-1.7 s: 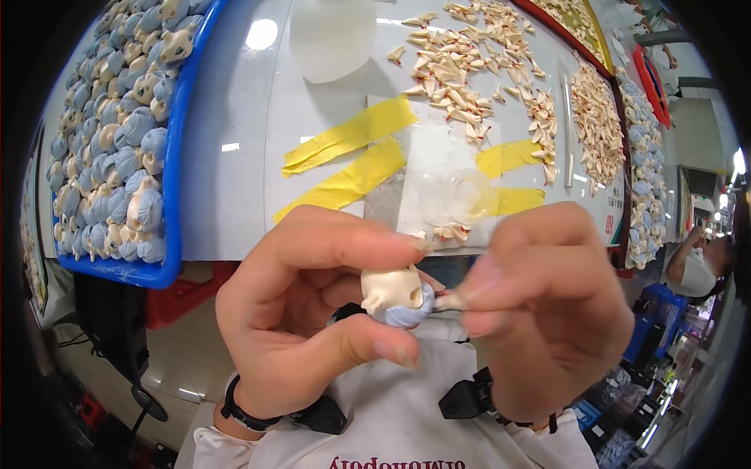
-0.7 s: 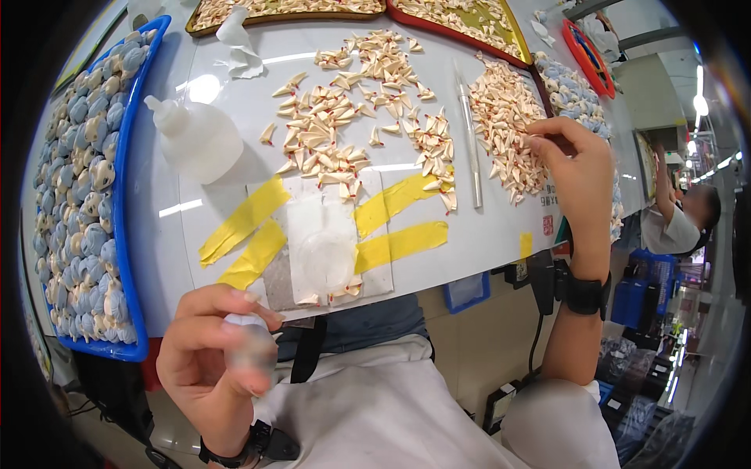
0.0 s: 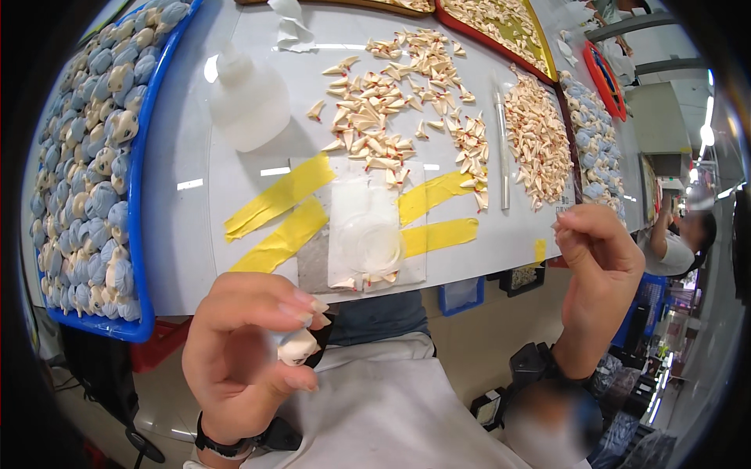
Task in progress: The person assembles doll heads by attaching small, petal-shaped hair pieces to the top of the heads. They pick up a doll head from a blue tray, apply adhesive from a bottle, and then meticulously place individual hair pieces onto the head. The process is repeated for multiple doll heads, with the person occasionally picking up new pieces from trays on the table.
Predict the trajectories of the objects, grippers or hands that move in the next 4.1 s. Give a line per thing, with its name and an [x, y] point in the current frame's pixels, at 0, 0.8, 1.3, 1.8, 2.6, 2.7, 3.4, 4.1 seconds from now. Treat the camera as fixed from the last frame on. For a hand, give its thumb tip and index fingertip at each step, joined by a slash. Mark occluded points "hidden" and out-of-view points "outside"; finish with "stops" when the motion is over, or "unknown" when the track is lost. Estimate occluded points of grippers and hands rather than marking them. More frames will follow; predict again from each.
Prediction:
blue-haired doll head: [292, 344] [275, 334] [289, 327] [309, 339] [366, 377] [377, 375] hidden hidden
cream petal-shaped piece: [560, 223] [503, 214] [413, 251] [387, 238] [383, 371] [393, 372] hidden hidden
left hand: [317, 384]/[288, 312] [303, 376]/[266, 303] [323, 390]/[283, 291] [346, 413]/[304, 295] [378, 374]/[358, 352] [391, 377]/[364, 349] unknown
right hand: [563, 230]/[567, 215] [510, 216]/[528, 201] [440, 238]/[437, 223] [421, 236]/[414, 218] [383, 365]/[410, 354] [395, 376]/[434, 323] [643, 204]/[654, 185] [565, 159]/[567, 148]

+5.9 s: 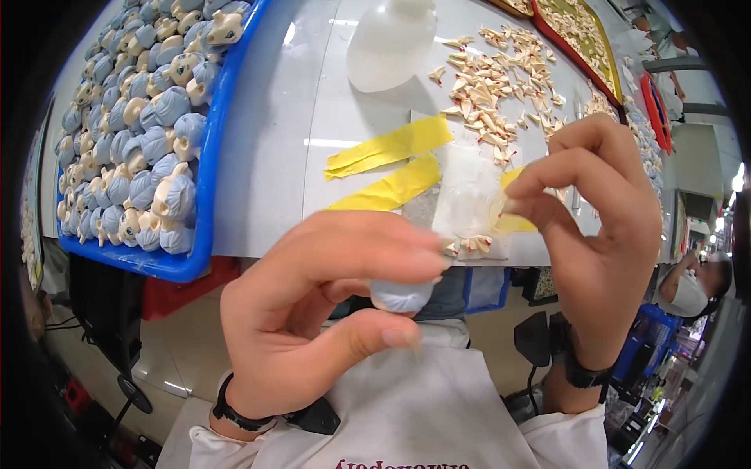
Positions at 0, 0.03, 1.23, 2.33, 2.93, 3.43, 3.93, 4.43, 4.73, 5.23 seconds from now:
blue-haired doll head: [401, 294] [408, 293] [401, 293] [374, 290] [382, 288] [383, 288] [385, 263] [407, 280] [422, 293] [452, 294]
cream petal-shaped piece: [505, 205] [506, 202] [413, 302] [381, 300] [386, 299] [381, 299] hidden hidden hidden hidden
cream petal-shaped piece: hidden hidden hidden [590, 165] [628, 250] [598, 263] [572, 212] [509, 216] [499, 222] [522, 237]
left hand: [443, 343]/[401, 245] [451, 339]/[408, 242] [438, 335]/[402, 246] [404, 325]/[379, 249] [418, 326]/[388, 245] [424, 352]/[383, 247] [430, 360]/[373, 279] [453, 341]/[402, 250] [444, 360]/[413, 257] [490, 381]/[433, 242]
right hand: [543, 216]/[549, 195] [542, 213]/[549, 193] [581, 156]/[584, 136] [604, 176]/[603, 166] [631, 250]/[635, 240] [601, 273]/[605, 253] [563, 225]/[584, 206] [531, 224]/[541, 218] [526, 224]/[536, 219] [526, 237]/[546, 233]

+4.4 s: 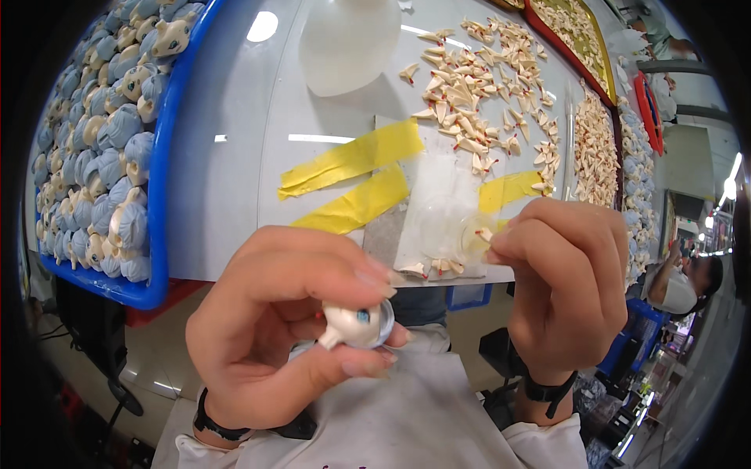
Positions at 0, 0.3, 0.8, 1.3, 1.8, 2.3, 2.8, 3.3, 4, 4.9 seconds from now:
blue-haired doll head: [357, 324] [378, 330] [404, 343] [418, 358] [525, 314] hidden hidden hidden hidden hidden
blue-haired doll head: hidden hidden hidden hidden hidden hidden hidden [55, 171] [217, 356] [337, 324]
cream petal-shaped piece: [483, 236] [472, 243] [494, 266] [446, 362] hidden hidden hidden hidden hidden hidden
cream petal-shaped piece: hidden hidden hidden hidden hidden hidden hidden hidden [604, 203] [486, 253]
left hand: [403, 393]/[354, 286] [404, 397]/[368, 291] [443, 433]/[387, 279] [448, 447]/[400, 311] [451, 372]/[470, 321] [79, 140]/[75, 96] unknown
right hand: [509, 243]/[519, 240] [503, 244]/[513, 241] [500, 264]/[523, 263] [461, 341]/[470, 354] [513, 348]/[533, 284] [633, 207]/[638, 179] [618, 165]/[619, 159] [655, 199]/[647, 187] [610, 212]/[622, 197] [522, 244]/[530, 227]

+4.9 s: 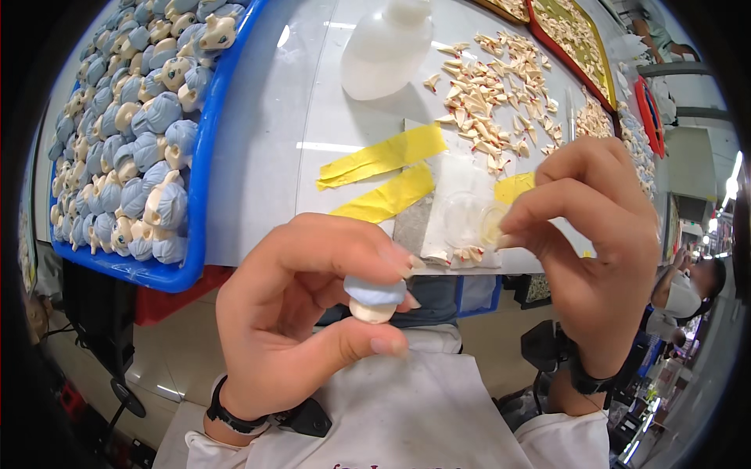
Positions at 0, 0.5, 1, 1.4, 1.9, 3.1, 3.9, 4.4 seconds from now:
blue-haired doll head: [374, 295] [416, 303] [443, 321] [453, 357] [370, 287] [377, 315] [400, 291] [432, 316]
cream petal-shaped piece: [500, 240] [491, 220] [491, 353] [469, 353] [391, 302] [377, 329] hidden hidden
cream petal-shaped piece: hidden hidden hidden hidden hidden [548, 227] [503, 228] [463, 315]
left hand: [433, 368]/[380, 260] [454, 348]/[420, 253] [463, 389]/[449, 281] [462, 372]/[459, 318] [409, 350]/[348, 244] [403, 350]/[376, 285] [414, 376]/[393, 302] [474, 361]/[404, 249]
right hand: [531, 232]/[538, 215] [527, 212]/[532, 199] [478, 353]/[524, 331] [477, 326]/[507, 342] [545, 157]/[546, 141] [550, 232]/[569, 219] [517, 243]/[531, 236] [462, 323]/[495, 308]

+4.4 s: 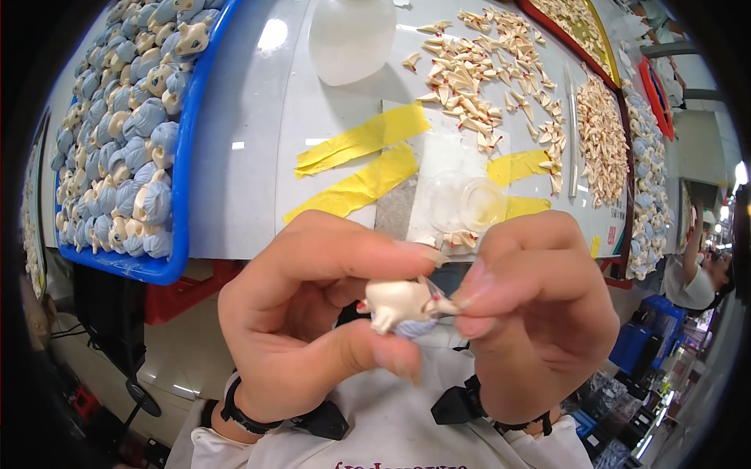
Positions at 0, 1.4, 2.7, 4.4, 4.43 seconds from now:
translucent glue bottle: [352, 38] [352, 38] [595, 195] [396, 6] [380, 11]
left hand: [442, 359]/[378, 234] [120, 247]/[97, 201] [139, 194]/[132, 165] stops
right hand: [444, 315]/[480, 299] [664, 190]/[665, 172] [582, 229]/[580, 159] [422, 53]/outside [415, 54]/[376, 3]

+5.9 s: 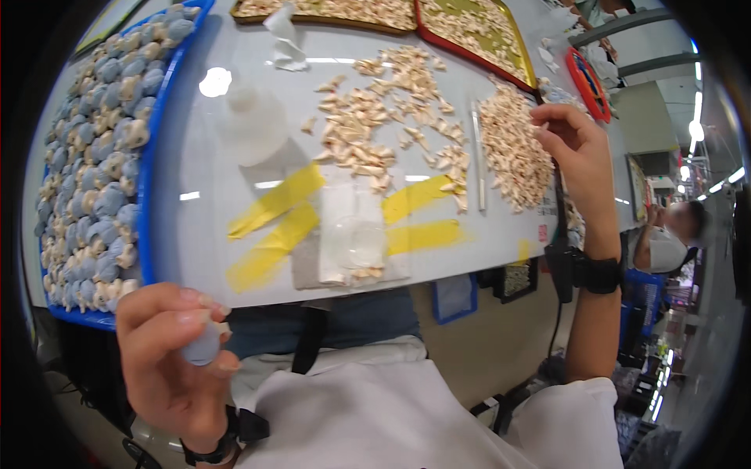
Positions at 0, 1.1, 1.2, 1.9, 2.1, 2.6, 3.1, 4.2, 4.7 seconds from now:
blue-haired doll head: [204, 342] [262, 348] [260, 351] [262, 344] [272, 345] [269, 345] [295, 342] [272, 337] [261, 330]
cream petal-shaped piece: [539, 125] [555, 227] [553, 230] [523, 272] [523, 288] [505, 268] [507, 279] [479, 278] [470, 212]
left hand: [235, 355]/[186, 313] [272, 387]/[243, 334] [273, 390]/[243, 338] [286, 399]/[252, 314] [290, 404]/[263, 318] [288, 396]/[260, 321] [330, 381]/[290, 323] [322, 395]/[269, 321] [270, 366]/[253, 288]
right hand: [544, 131]/[540, 117] [557, 228]/[568, 215] [552, 234]/[565, 222] [518, 285]/[533, 261] [520, 298]/[526, 276] [502, 274]/[519, 259] [502, 289]/[522, 271] [482, 293]/[492, 266] [471, 211]/[490, 202]

